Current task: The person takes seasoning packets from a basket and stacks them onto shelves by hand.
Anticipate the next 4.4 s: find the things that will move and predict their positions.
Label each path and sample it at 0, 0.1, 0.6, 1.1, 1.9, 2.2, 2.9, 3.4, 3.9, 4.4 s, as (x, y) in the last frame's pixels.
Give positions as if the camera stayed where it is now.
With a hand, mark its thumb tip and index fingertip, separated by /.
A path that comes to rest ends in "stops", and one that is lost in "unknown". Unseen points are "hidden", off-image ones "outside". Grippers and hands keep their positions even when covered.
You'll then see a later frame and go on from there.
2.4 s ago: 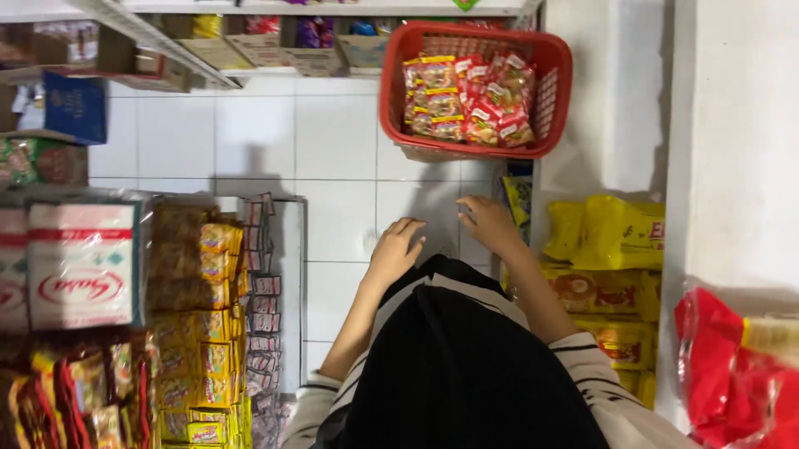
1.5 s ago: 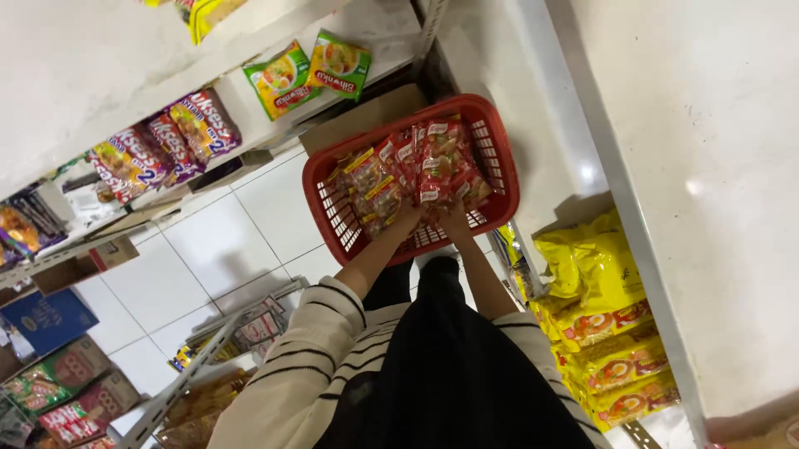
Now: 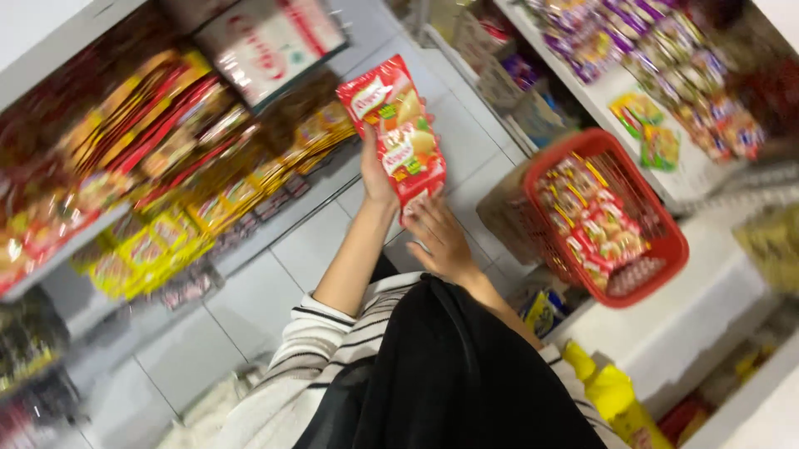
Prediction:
red Royco seasoning sachet strip: (396, 135) (345, 146) (170, 196) outside (138, 282) stops
left hand: (367, 125)/(414, 104) (315, 142)/(361, 118) (74, 217)/(86, 178) outside outside (144, 237)/(152, 204) (558, 357)/(582, 344) (683, 266)/(691, 258) (708, 275)/(709, 274) (692, 272)/(673, 266)
right hand: (411, 239)/(409, 215) (405, 244)/(397, 231) (150, 220)/(153, 171) outside outside (292, 219)/(303, 183) (566, 339)/(582, 323) (688, 284)/(709, 278) (697, 288)/(707, 300) (676, 293)/(682, 307)

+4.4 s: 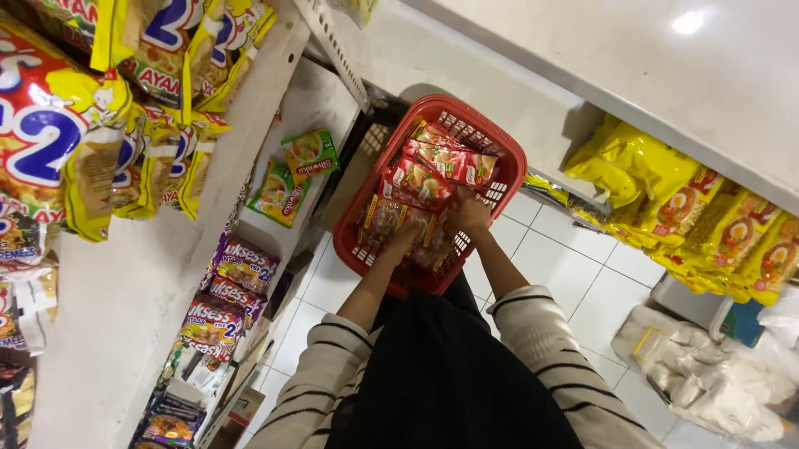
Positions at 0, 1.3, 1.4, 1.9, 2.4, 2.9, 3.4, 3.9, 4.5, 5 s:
red Royco seasoning sachet strip: (424, 187) (495, 215) (494, 254) (559, 301) (549, 417) outside outside outside outside hidden
left hand: (425, 220)/(423, 216) (523, 284)/(540, 231) (535, 334)/(530, 275) (598, 369)/(562, 340) outside outside outside outside outside outside
right hand: (447, 209)/(456, 185) (578, 310)/(560, 280) (607, 319)/(590, 304) (625, 345)/(607, 326) outside outside outside outside outside outside

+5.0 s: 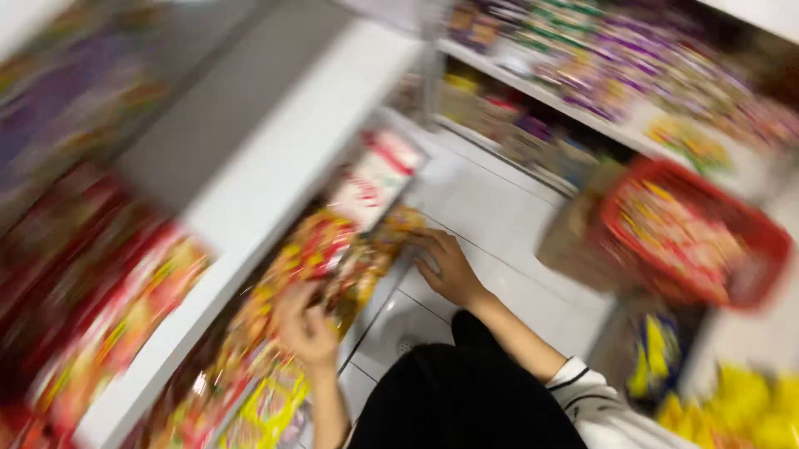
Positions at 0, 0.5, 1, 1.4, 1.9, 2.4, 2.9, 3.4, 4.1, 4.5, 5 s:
red Royco seasoning sachet strip: hidden (724, 243) (724, 243) (724, 243) (724, 243) (731, 237) (774, 275) (785, 347) (573, 311) (366, 427) outside
left hand: (317, 302)/(313, 286) (645, 342)/(659, 325) (749, 319)/(752, 313) (700, 283)/(705, 284) (705, 265)/(703, 267) (733, 262)/(708, 270) (795, 248)/(797, 261) outside (560, 295)/(591, 271) outside/(352, 390) outside
right hand: (414, 263)/(409, 242) (738, 373)/(745, 361) outside (741, 290)/(753, 281) (734, 266)/(751, 273) (756, 265)/(761, 267) (783, 305)/(778, 304) outside (595, 394)/(598, 373) (427, 440)/(418, 407) outside

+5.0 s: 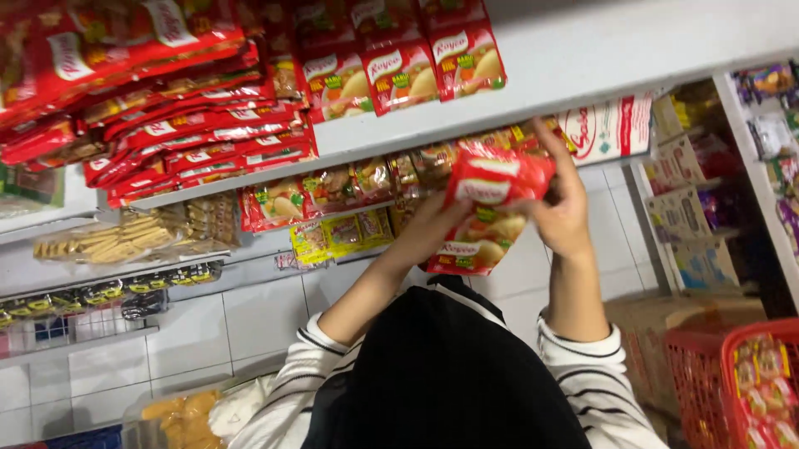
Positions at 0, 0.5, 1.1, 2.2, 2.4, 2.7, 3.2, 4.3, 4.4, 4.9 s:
red Royco seasoning sachet strip: (487, 210) (456, 36) outside (330, 250) stops
left hand: (470, 201)/(484, 193) (401, 73)/(400, 27) (407, 31)/(414, 29) (610, 394)/(636, 394) outside outside outside outside outside outside
right hand: (504, 202)/(539, 132) (553, 40)/(569, 29) (502, 17)/outside (656, 402)/(671, 393) outside outside outside outside outside outside

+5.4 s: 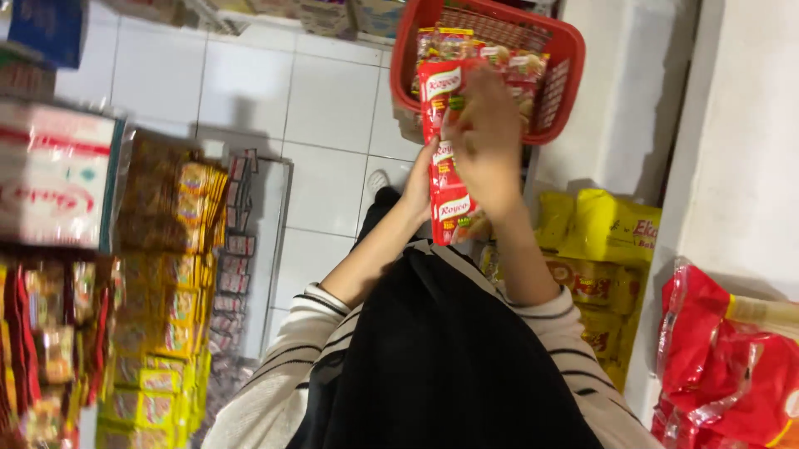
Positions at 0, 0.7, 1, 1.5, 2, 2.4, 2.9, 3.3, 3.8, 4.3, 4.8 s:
red Royco seasoning sachet strip: (449, 152) (298, 250) (256, 349) outside outside outside outside outside outside hidden hidden
left hand: (432, 138)/(462, 135) (289, 236)/(321, 214) (262, 339)/(277, 308) outside outside outside outside outside outside/(223, 438) (392, 386)/(387, 350) (495, 311)/(506, 269)
right hand: (449, 132)/(465, 103) (309, 268)/(284, 240) (240, 311)/(221, 282) (88, 420)/(73, 402) outside outside outside outside (262, 429)/(244, 417) (440, 369)/(437, 349) (528, 312)/(531, 297)

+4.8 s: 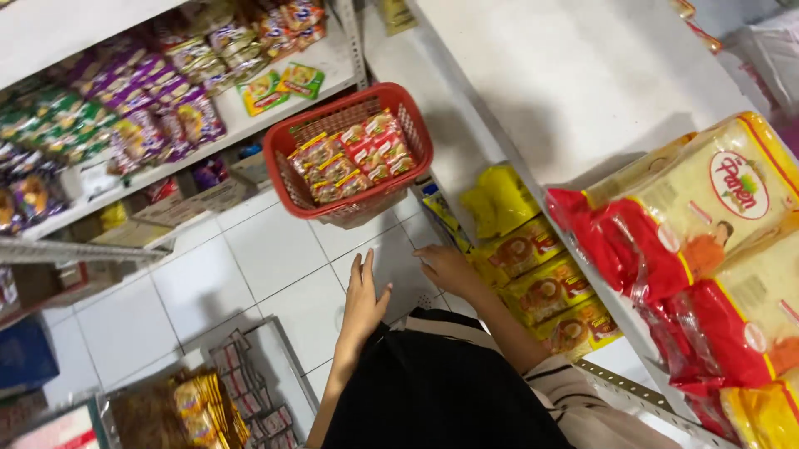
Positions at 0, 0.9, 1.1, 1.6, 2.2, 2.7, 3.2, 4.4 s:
red Royco seasoning sachet strip: (391, 143) (391, 143) (391, 143) (391, 143) (395, 134) (371, 141) (354, 110) (400, 259)
left hand: (388, 286)/(367, 250) (362, 161)/(364, 153) (372, 172)/(373, 163) (368, 191)/(371, 179) (368, 191)/(372, 177) (345, 142)/(360, 150) (343, 93)/(367, 99) (380, 259)/(393, 233)
right hand: (421, 267)/(415, 255) (376, 146)/(374, 142) (390, 145)/(392, 138) (400, 156)/(419, 140) (395, 149)/(401, 152) (368, 150)/(370, 150) (359, 127)/(381, 112) (402, 292)/(384, 249)

